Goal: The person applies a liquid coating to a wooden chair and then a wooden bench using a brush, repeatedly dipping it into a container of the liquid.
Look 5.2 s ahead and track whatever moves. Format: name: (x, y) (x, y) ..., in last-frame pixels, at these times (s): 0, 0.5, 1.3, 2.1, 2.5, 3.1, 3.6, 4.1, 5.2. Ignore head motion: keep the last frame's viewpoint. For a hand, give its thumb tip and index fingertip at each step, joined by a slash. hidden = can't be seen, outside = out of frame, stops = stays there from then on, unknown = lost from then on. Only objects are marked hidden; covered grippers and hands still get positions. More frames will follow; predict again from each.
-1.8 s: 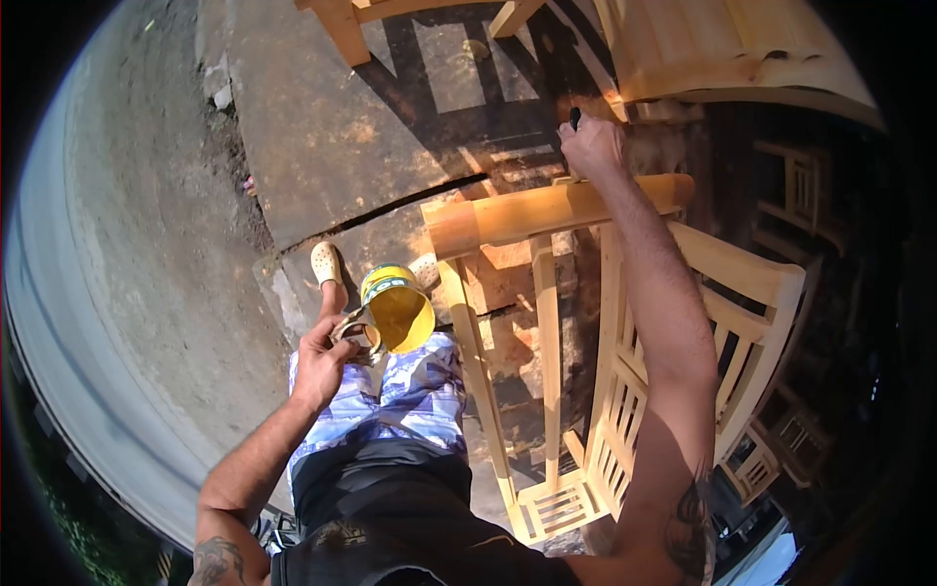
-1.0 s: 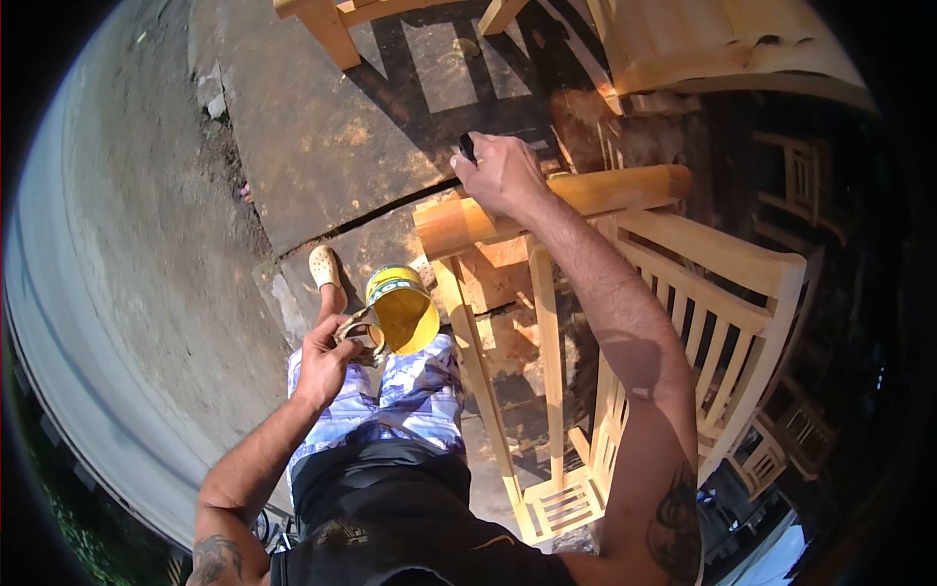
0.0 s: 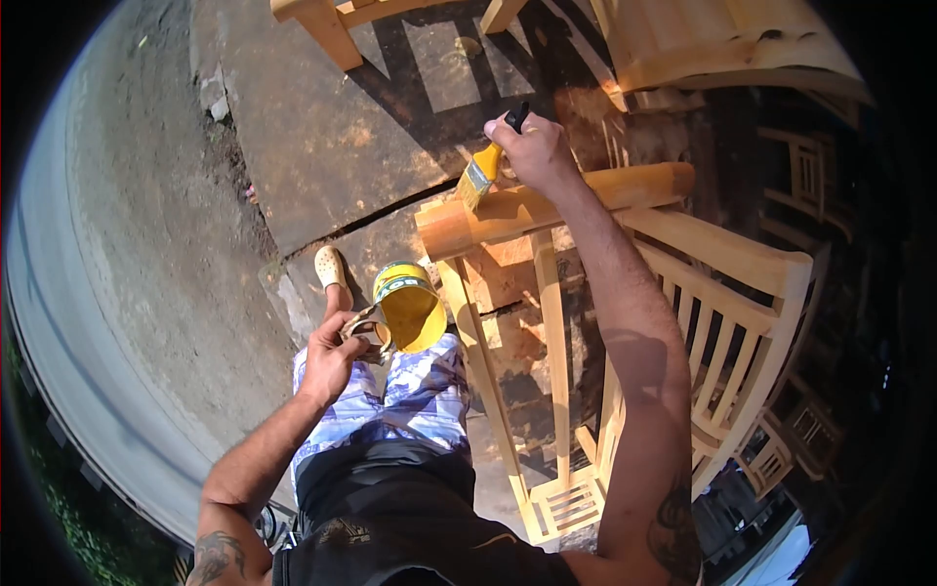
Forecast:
yellow varnish can with handle: (407, 309) (409, 309) (410, 308) (420, 313) (424, 314) (453, 312) (447, 331) (412, 357) (443, 347)
yellow-handled paintbrush: (489, 158) (582, 157) (655, 183) (675, 203) (672, 219) (629, 320) (449, 377) (478, 425) (645, 325)
left hand: (361, 344)/(367, 324) (360, 343)/(366, 326) (364, 342)/(369, 325) (372, 340)/(376, 325) (376, 340)/(379, 326) (400, 340)/(411, 321) (393, 360)/(406, 345) (356, 371)/(370, 356) (394, 372)/(402, 357)
right hand: (492, 126)/(499, 131) (581, 147)/(585, 144) (674, 178)/(675, 180) (677, 207)/(683, 205) (686, 227)/(684, 225) (665, 344)/(657, 328) (448, 399)/(447, 375) (496, 445)/(502, 436) (646, 351)/(648, 343)

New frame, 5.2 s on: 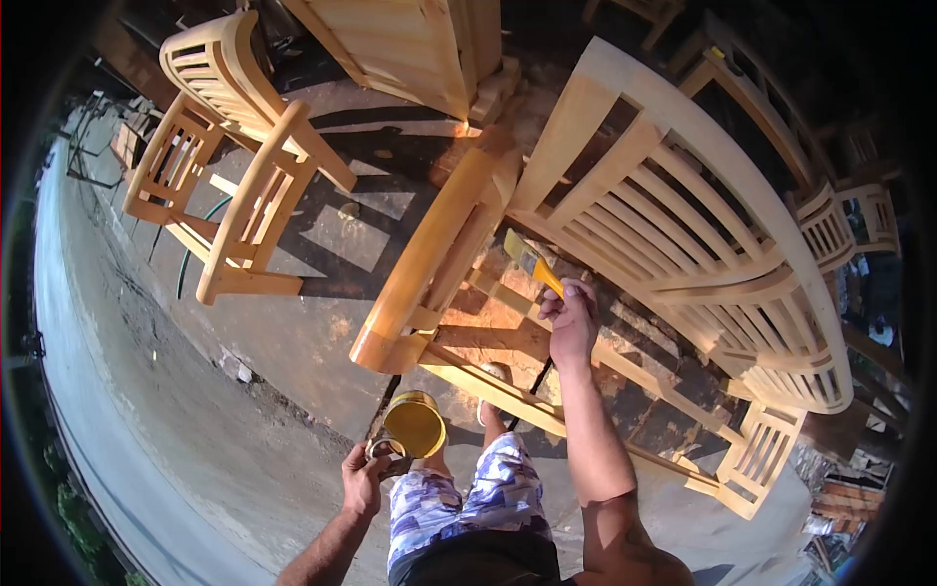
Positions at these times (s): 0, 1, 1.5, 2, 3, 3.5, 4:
yellow varnish can with handle: (413, 425) (436, 409) (431, 411) stops
yellow-handled paintbrush: (543, 272) (519, 171) (515, 168) (513, 175) (508, 184) (508, 194) (511, 215)
left hand: (385, 462)/(383, 448) (412, 449)/(408, 432) (409, 452)/(405, 434) stops
right hand: (570, 289)/(567, 281) (514, 187)/(522, 184) (510, 181)/(514, 182) (504, 180)/(511, 186) (507, 188)/(512, 196) (508, 204)/(508, 209) (518, 223)/(520, 225)

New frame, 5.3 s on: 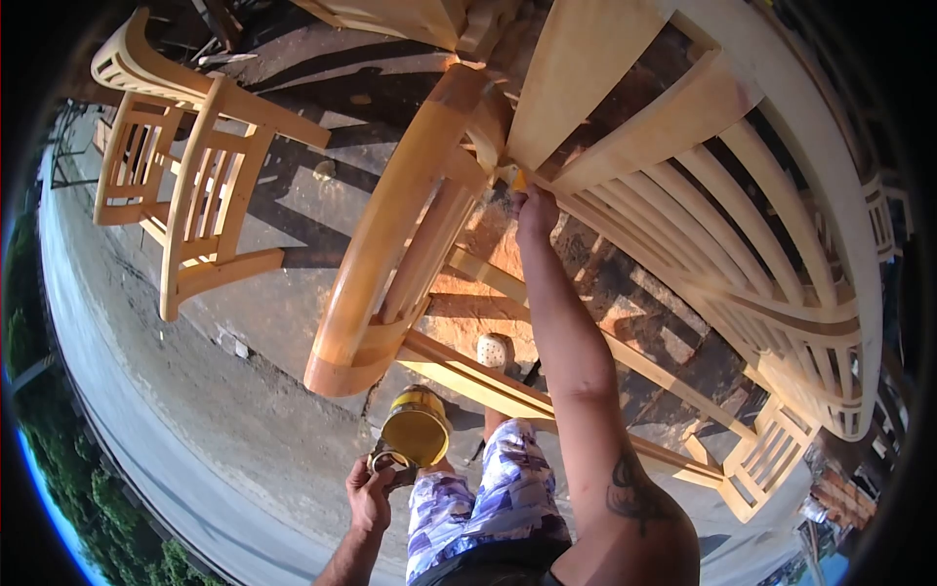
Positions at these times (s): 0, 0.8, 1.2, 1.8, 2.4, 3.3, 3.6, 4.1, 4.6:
yellow varnish can with handle: (416, 428) (426, 422) (424, 423) (430, 418) (434, 419) (420, 423) stops
yellow-handled paintbrush: (517, 180) (532, 185) (510, 164) (510, 137) (524, 192) (486, 131) (492, 122) (473, 171) (462, 219)
right hand: (529, 178)/(525, 181) (558, 196)/(550, 198) (524, 165)/(521, 171) (542, 150)/(534, 156) (541, 190)/(536, 194) (491, 155)/(499, 146) (495, 142)/(507, 134) (494, 172)/(497, 175) (479, 230)/(485, 226)

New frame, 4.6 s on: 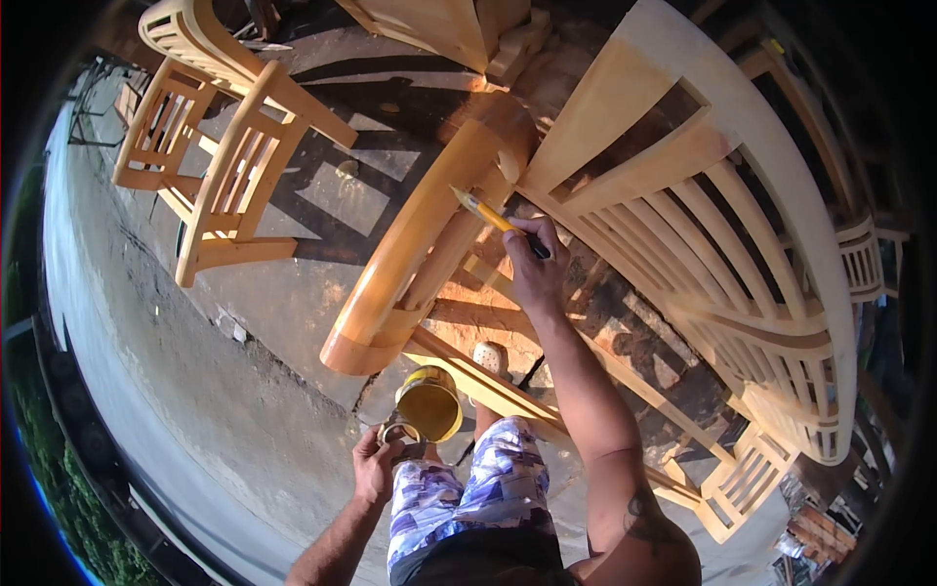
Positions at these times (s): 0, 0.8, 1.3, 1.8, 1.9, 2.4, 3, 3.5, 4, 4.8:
yellow varnish can with handle: (429, 404) (410, 411) (387, 432) (385, 437) (389, 433) (407, 423) (430, 416) (445, 409) (443, 402) (453, 398)
yellow-handled paintbrush: (496, 220) (407, 433) (421, 484) (443, 465) (462, 453) (519, 349) (526, 202) (520, 190) (533, 211) (537, 233)
left hand: (398, 445)/(396, 429) (386, 448)/(389, 432) (357, 459)/(359, 444) (357, 463)/(358, 450) (359, 463)/(358, 448) (375, 460)/(373, 444) (401, 453)/(398, 440) (415, 445)/(413, 431) (413, 440)/(413, 426) (422, 436)/(420, 421)
right hand: (509, 230)/(514, 228) (426, 461)/(408, 444) (460, 509)/(440, 500) (469, 471)/(476, 463) (496, 454)/(498, 449) (557, 366)/(552, 356) (557, 213)/(550, 214) (548, 199)/(542, 201) (554, 216)/(550, 218) (551, 233)/(548, 237)

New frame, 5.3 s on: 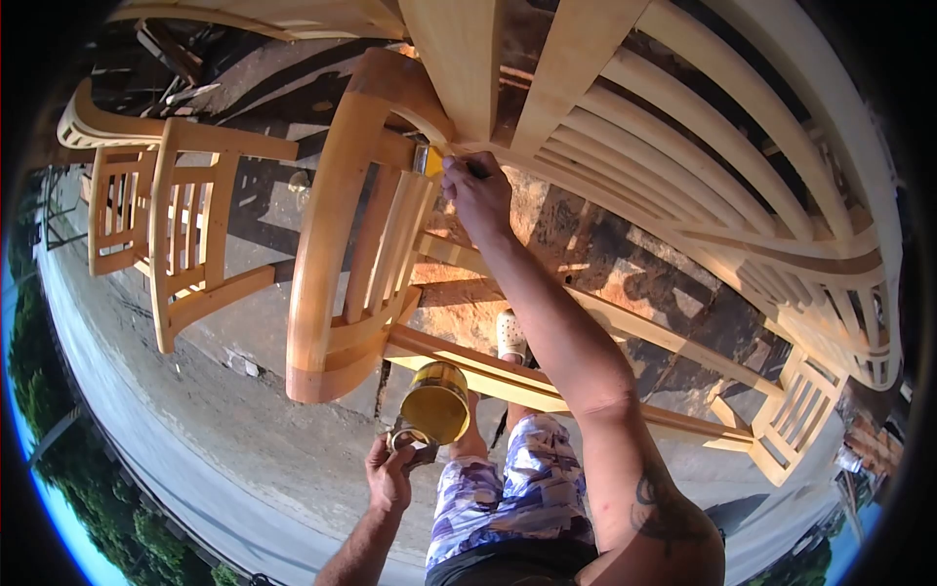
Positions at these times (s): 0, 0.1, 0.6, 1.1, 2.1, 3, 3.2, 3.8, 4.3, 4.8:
yellow-handled paintbrush: (435, 163) (432, 157) (463, 177) (442, 173) (456, 182) (453, 147) (443, 150) (439, 153) (443, 150) (447, 158)
right hand: (447, 158)/(451, 163) (459, 155)/(464, 162) (482, 175)/(481, 179) (450, 169)/(455, 175) (465, 185)/(471, 189) (459, 148)/(467, 144) (454, 160)/(459, 151) (440, 156)/(450, 145) (441, 158)/(449, 148) (454, 168)/(460, 158)

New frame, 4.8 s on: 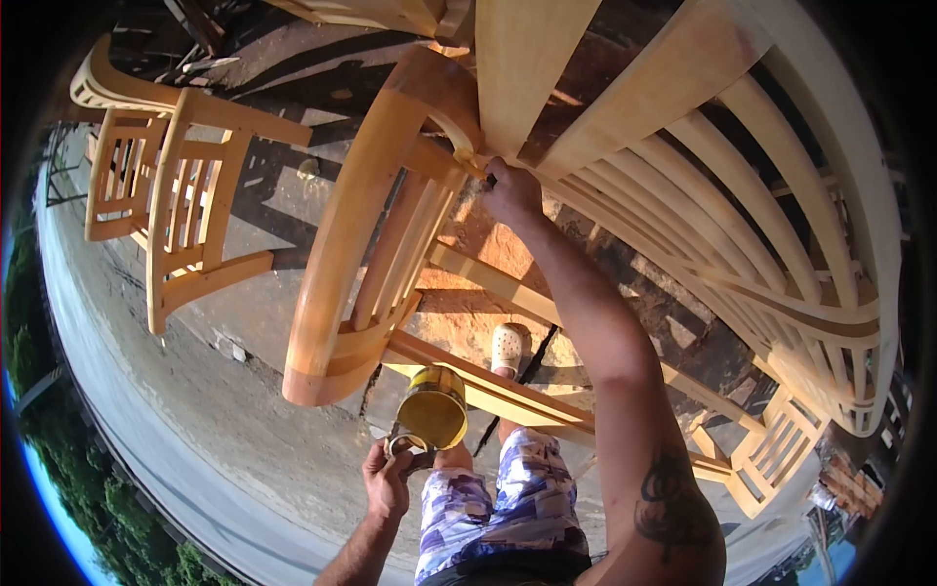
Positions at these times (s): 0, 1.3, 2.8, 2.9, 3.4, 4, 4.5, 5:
yellow varnish can with handle: (433, 409) (419, 407) (497, 464) (519, 453) (525, 407) (469, 375) (456, 368) (450, 367)
yellow-handled paintbrush: (477, 171) (428, 439) (590, 554) (620, 537) (655, 379) (509, 184) (603, 227) (500, 172)
left hand: (407, 457)/(402, 444) (399, 462)/(397, 444) (439, 502)/(446, 490) (461, 497)/(467, 480) (476, 454)/(477, 436) (433, 411)/(435, 392) (416, 405)/(419, 382) (411, 405)/(413, 386)
right hand: (484, 183)/(490, 173) (440, 463)/(415, 437) (611, 561)/(611, 563) (638, 544)/(639, 544) (669, 405)/(668, 388) (509, 195)/(520, 187) (604, 237)/(612, 232) (494, 183)/(506, 177)

